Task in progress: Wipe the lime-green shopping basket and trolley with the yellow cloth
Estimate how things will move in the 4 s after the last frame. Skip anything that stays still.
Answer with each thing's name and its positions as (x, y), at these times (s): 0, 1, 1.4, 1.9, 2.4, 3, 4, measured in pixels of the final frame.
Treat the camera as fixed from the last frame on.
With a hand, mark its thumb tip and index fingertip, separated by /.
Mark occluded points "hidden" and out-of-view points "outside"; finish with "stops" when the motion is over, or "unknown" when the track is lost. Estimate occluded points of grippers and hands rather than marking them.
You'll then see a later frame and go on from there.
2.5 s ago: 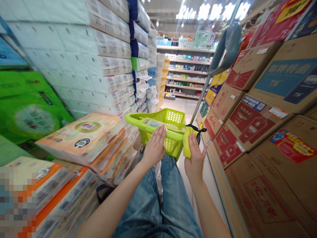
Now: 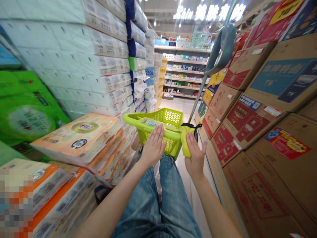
yellow cloth with black trim: (189, 138) (186, 140) (178, 139) (185, 140) (185, 142) (174, 135) (177, 140)
right hand: (190, 155)/(187, 135) (183, 154)/(180, 135) (175, 154)/(167, 137) (181, 154)/(178, 136) (185, 158)/(180, 139) (168, 148)/(163, 133) (176, 157)/(168, 138)

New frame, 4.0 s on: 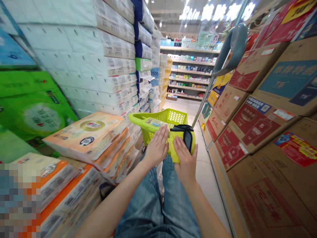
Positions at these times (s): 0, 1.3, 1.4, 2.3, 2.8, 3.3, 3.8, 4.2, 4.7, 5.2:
yellow cloth with black trim: (182, 141) (181, 136) (178, 135) (180, 137) (190, 140) (190, 143) (180, 135) (194, 137) (180, 136) (185, 139)
right hand: (180, 158)/(173, 139) (174, 150)/(170, 133) (171, 149)/(167, 132) (174, 153)/(168, 136) (185, 153)/(184, 135) (188, 158)/(184, 140) (173, 150)/(167, 132) (193, 154)/(189, 135) (175, 152)/(168, 135) (178, 151)/(175, 133)

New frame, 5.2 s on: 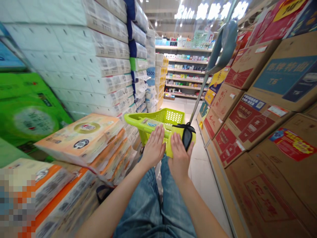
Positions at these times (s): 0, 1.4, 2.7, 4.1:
yellow cloth with black trim: (181, 138) (190, 134) (175, 137) (180, 136)
right hand: (175, 151)/(171, 132) (191, 149)/(185, 130) (171, 153)/(164, 136) (173, 152)/(168, 134)

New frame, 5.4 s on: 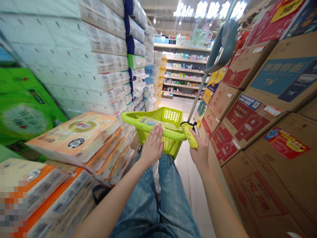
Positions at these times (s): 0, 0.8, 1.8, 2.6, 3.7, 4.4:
yellow cloth with black trim: (190, 135) (184, 123) (154, 121) (142, 122) (141, 124) (165, 126)
lime-green shopping basket trolley: (160, 129) (165, 123) (173, 123) (171, 126) (170, 125) (165, 123)
left hand: (163, 142)/(163, 127) (165, 126)/(164, 116) (147, 113)/(144, 106) (137, 114)/(138, 105) (132, 116)/(132, 106) (140, 127)/(153, 123)
right hand: (193, 145)/(188, 131) (184, 127)/(179, 123) (150, 126)/(149, 117) (137, 128)/(138, 116) (138, 133)/(133, 122) (164, 127)/(159, 124)

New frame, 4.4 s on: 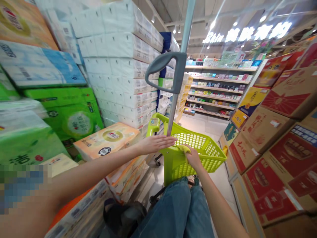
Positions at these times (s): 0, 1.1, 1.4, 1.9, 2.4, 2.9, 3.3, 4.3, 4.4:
yellow cloth with black trim: (185, 150) (171, 107) (170, 104) (168, 114) (168, 109) (160, 97) (156, 125) (155, 126) (156, 123)
lime-green shopping basket trolley: (187, 149) (187, 150) (185, 149) (183, 150) (183, 149) (178, 149) (177, 150) stops
left hand: (161, 148)/(174, 147) (161, 146)/(173, 149) (160, 146)/(172, 148) (159, 147)/(172, 149) (159, 146)/(171, 149) (151, 147)/(164, 150) (149, 146)/(160, 149) stops
right hand: (185, 152)/(179, 147) (175, 125)/(163, 123) (177, 118)/(165, 120) (175, 127)/(163, 127) (175, 123)/(163, 124) (167, 110)/(152, 111) (162, 136)/(152, 138) (162, 136)/(152, 136) (163, 132)/(153, 133)

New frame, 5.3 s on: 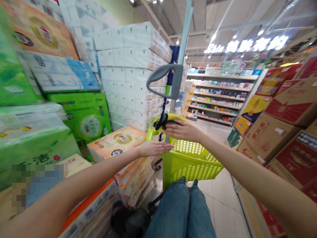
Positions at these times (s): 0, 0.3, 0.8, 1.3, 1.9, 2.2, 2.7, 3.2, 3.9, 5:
yellow cloth with black trim: (169, 122) (171, 106) (170, 113) (170, 114) (169, 123) (173, 104) (168, 129) (171, 120) (169, 130) (171, 106)
right hand: (174, 134)/(164, 133) (177, 119)/(166, 121) (176, 127)/(166, 128) (176, 127)/(166, 128) (178, 134)/(168, 136) (178, 118)/(167, 117) (176, 141)/(167, 142) (176, 131)/(165, 132) (174, 141)/(166, 141) (176, 119)/(164, 117)

